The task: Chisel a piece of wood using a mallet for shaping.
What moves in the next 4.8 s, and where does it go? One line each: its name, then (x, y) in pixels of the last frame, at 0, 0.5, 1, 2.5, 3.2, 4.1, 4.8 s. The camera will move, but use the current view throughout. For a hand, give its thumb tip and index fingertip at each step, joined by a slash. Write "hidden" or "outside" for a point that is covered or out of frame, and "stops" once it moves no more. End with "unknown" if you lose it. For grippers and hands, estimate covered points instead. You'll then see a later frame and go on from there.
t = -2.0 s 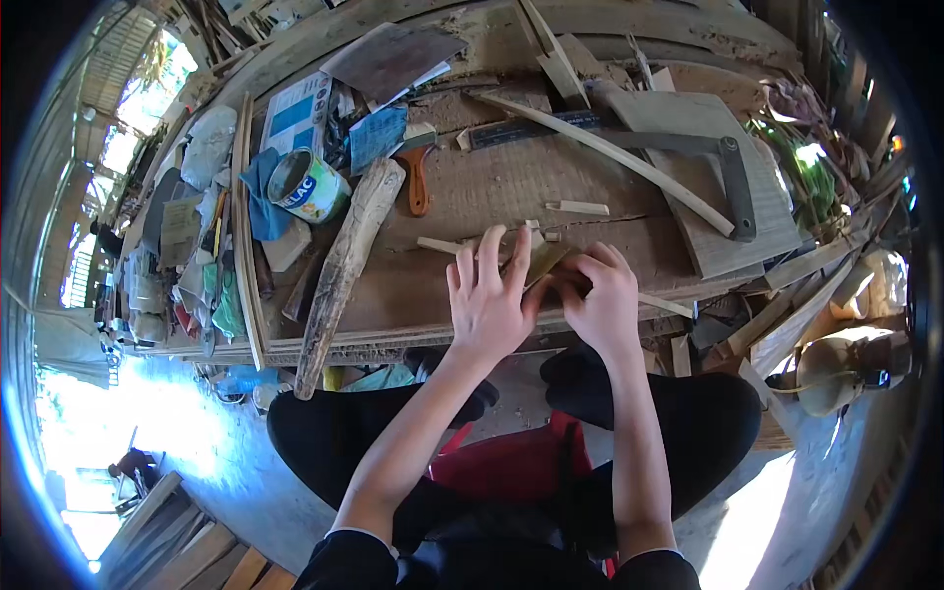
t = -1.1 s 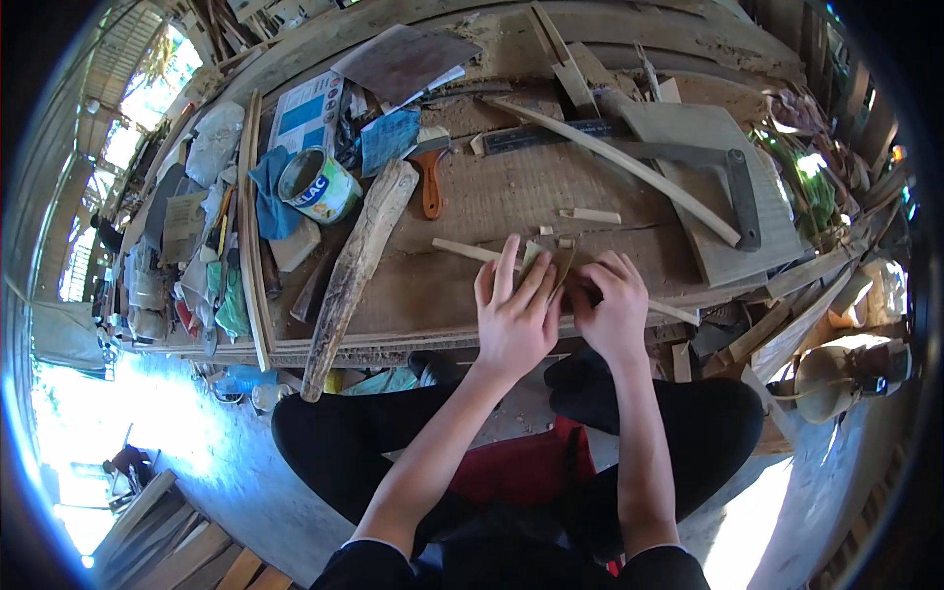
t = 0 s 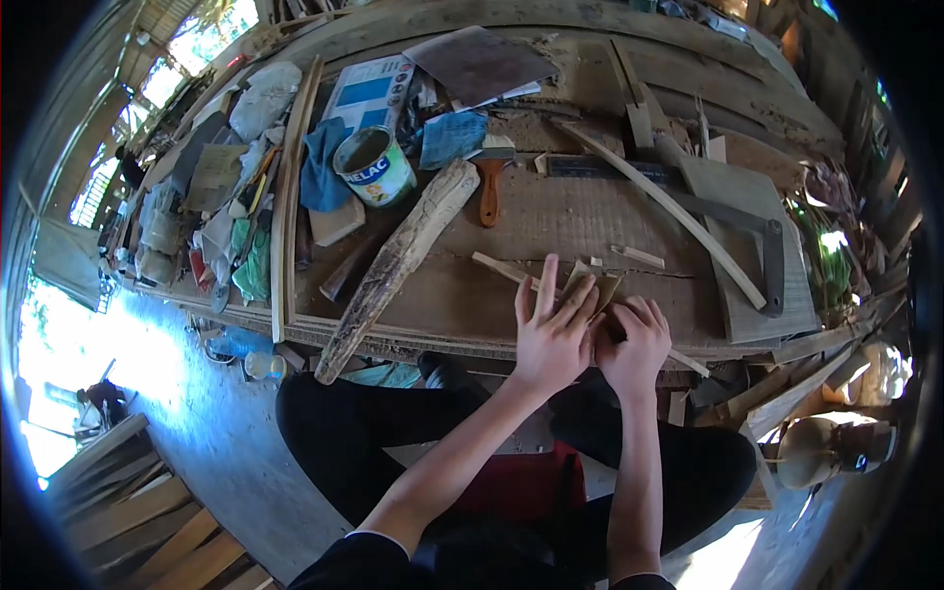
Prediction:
folded piece of sandpaper: (593, 289) (588, 295) (585, 302) (581, 286) (573, 278) (580, 277) (583, 298)
left hand: (591, 319)/(596, 290) (586, 324)/(591, 298) (587, 329)/(585, 304) (583, 309)/(578, 301) (585, 302)/(583, 271) (585, 298)/(584, 272) (588, 316)/(579, 309)

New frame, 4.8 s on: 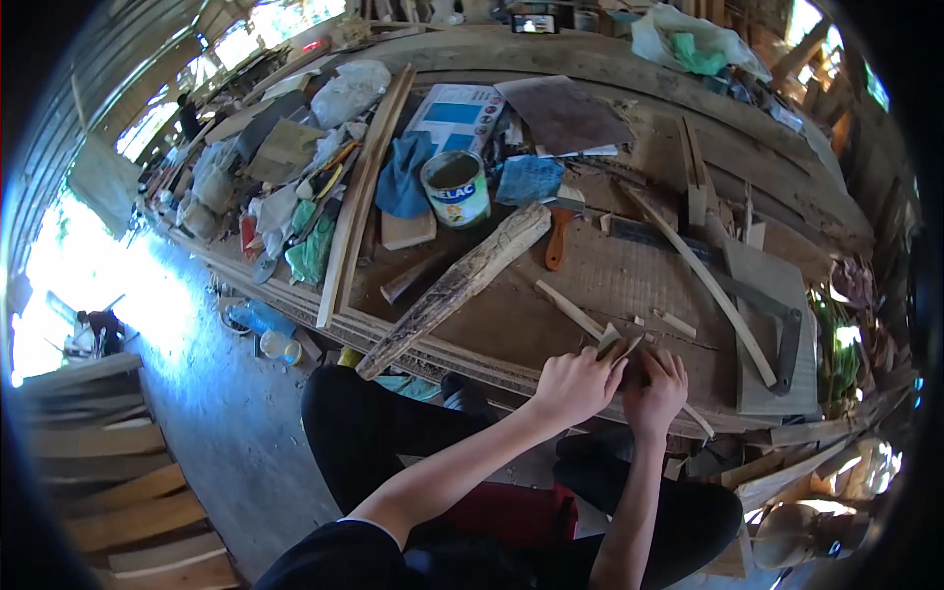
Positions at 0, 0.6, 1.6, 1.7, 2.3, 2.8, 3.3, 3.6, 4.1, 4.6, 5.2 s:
folded piece of sandpaper: (618, 345) (617, 339) (620, 322) (621, 325) (614, 333) (616, 328) (616, 326) (614, 325) (616, 320) (621, 323) (621, 338)
left hand: (621, 362)/(612, 355) (600, 372)/(612, 343) (621, 360)/(622, 336) (620, 361)/(622, 337) (617, 365)/(616, 340) (621, 345)/(610, 310) (619, 334)/(606, 310) (613, 327)/(604, 308) (615, 329)/(604, 309) (617, 330)/(618, 306) (604, 352)/(625, 322)

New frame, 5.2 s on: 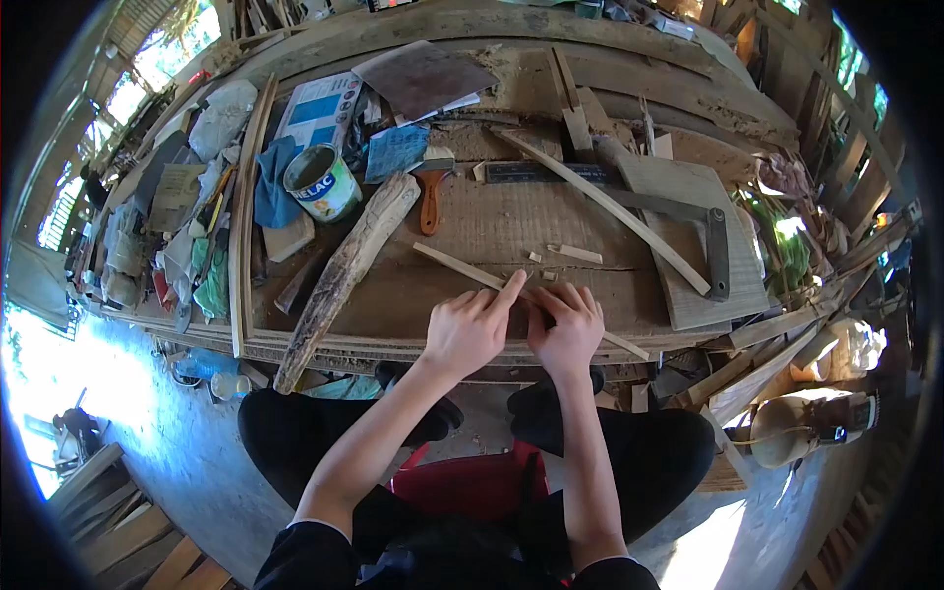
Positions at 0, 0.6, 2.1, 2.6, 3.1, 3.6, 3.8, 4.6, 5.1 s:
thin notched wooden strip: (528, 296) (534, 299) (527, 292) (529, 298) (527, 299) (525, 296) (528, 291) (472, 335) (524, 317)
folded piece of sandpaper: (522, 288) (532, 282) (519, 279) (519, 282) (520, 285) (400, 294) (401, 284) stops
left hand: (509, 306)/(522, 271) (515, 296)/(527, 265) (503, 303)/(512, 282) (508, 307)/(512, 280) (509, 309)/(512, 289) (409, 307)/(386, 271) (412, 295)/(387, 250) (464, 339)/(474, 330) (427, 317)/(416, 318)
right hand: (538, 307)/(537, 294) (537, 307)/(536, 294) (535, 303)/(533, 293) (539, 315)/(534, 303) (538, 306)/(535, 296) (535, 303)/(535, 295) (540, 304)/(541, 296) (500, 349)/(492, 335) (539, 330)/(537, 317)

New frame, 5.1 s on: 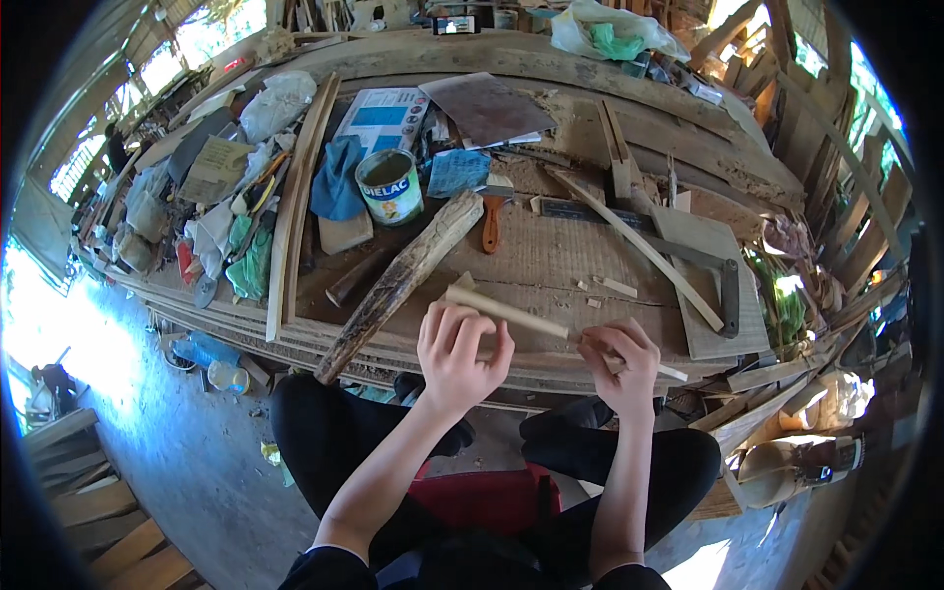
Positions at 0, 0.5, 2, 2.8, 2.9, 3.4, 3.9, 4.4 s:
thin notched wooden strip: (572, 335) (568, 352) (567, 328) (554, 320) stops
wooden-handled chisel: (358, 274) (358, 274) (369, 159) (638, 245) (637, 248) (639, 252) stops
left hand: (496, 322)/(491, 320) (518, 356)/(520, 336) (401, 175)/(408, 122) (499, 331)/(499, 327) stops
right hand: (587, 346)/(590, 333) (582, 354)/(583, 350) (497, 261)/(513, 224) (607, 226)/(622, 247) (606, 229)/(622, 249) unknown

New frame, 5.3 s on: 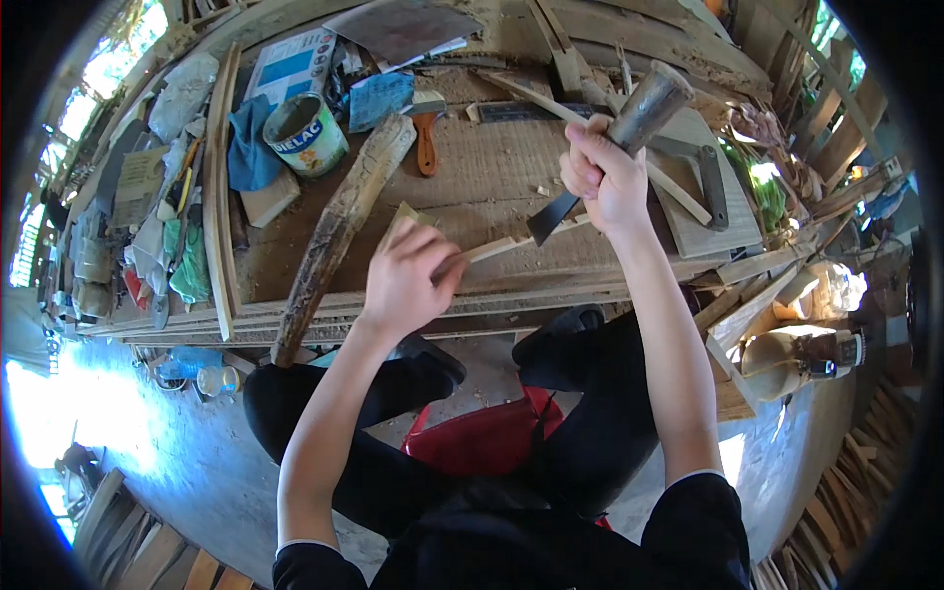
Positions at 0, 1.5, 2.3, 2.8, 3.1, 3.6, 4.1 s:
thin notched wooden strip: (516, 240) (527, 236) (527, 236) (529, 235) (528, 239) (527, 237) (536, 239)
wooden-handled chisel: (609, 152) (560, 144) (626, 164) (635, 162) (623, 160) (613, 157) (601, 163)
rough wooden club mallet: (339, 229) (469, 26) (365, 197) (365, 190) (365, 190) (365, 190) (366, 175)
left hand: (449, 251)/(444, 243) (538, 120)/(469, 29) (380, 212)/(348, 191) (467, 263)/(461, 245) (465, 264)/(462, 254) (458, 244)/(448, 229) (393, 181)/(351, 170)
right hand: (575, 130)/(593, 151) (508, 143)/(530, 154) (606, 131)/(625, 158) (614, 132)/(632, 163) (589, 136)/(610, 166) (572, 141)/(596, 160) (554, 147)/(575, 158)

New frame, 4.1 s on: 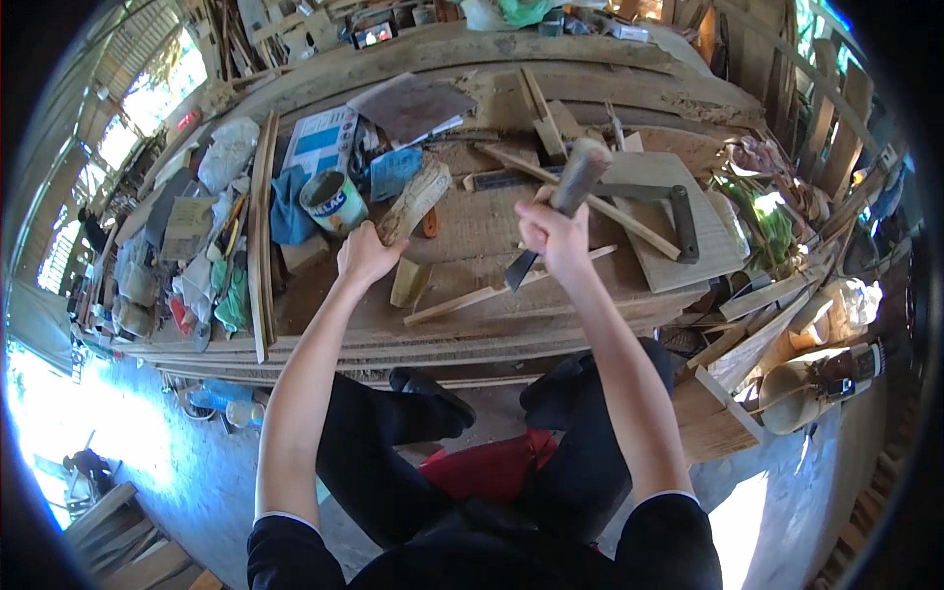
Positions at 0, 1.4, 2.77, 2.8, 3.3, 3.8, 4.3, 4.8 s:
wooden-handled chisel: (558, 215) (525, 220) (583, 232) (581, 234) (572, 235) (611, 218) (577, 227) (576, 245)
rough wooden club mallet: (383, 236) (422, 205) (387, 262) stops
left hand: (405, 241)/(372, 232) (484, 209)/(450, 150) (460, 303)/(451, 284) (461, 306)/(454, 293) (465, 305)/(462, 301) stops
right hand: (518, 206)/(536, 214) (484, 215)/(505, 219) (577, 203)/(591, 227) (578, 203)/(591, 227) (574, 195)/(586, 217) (618, 179)/(626, 211) (567, 203)/(581, 224) (585, 203)/(592, 227)

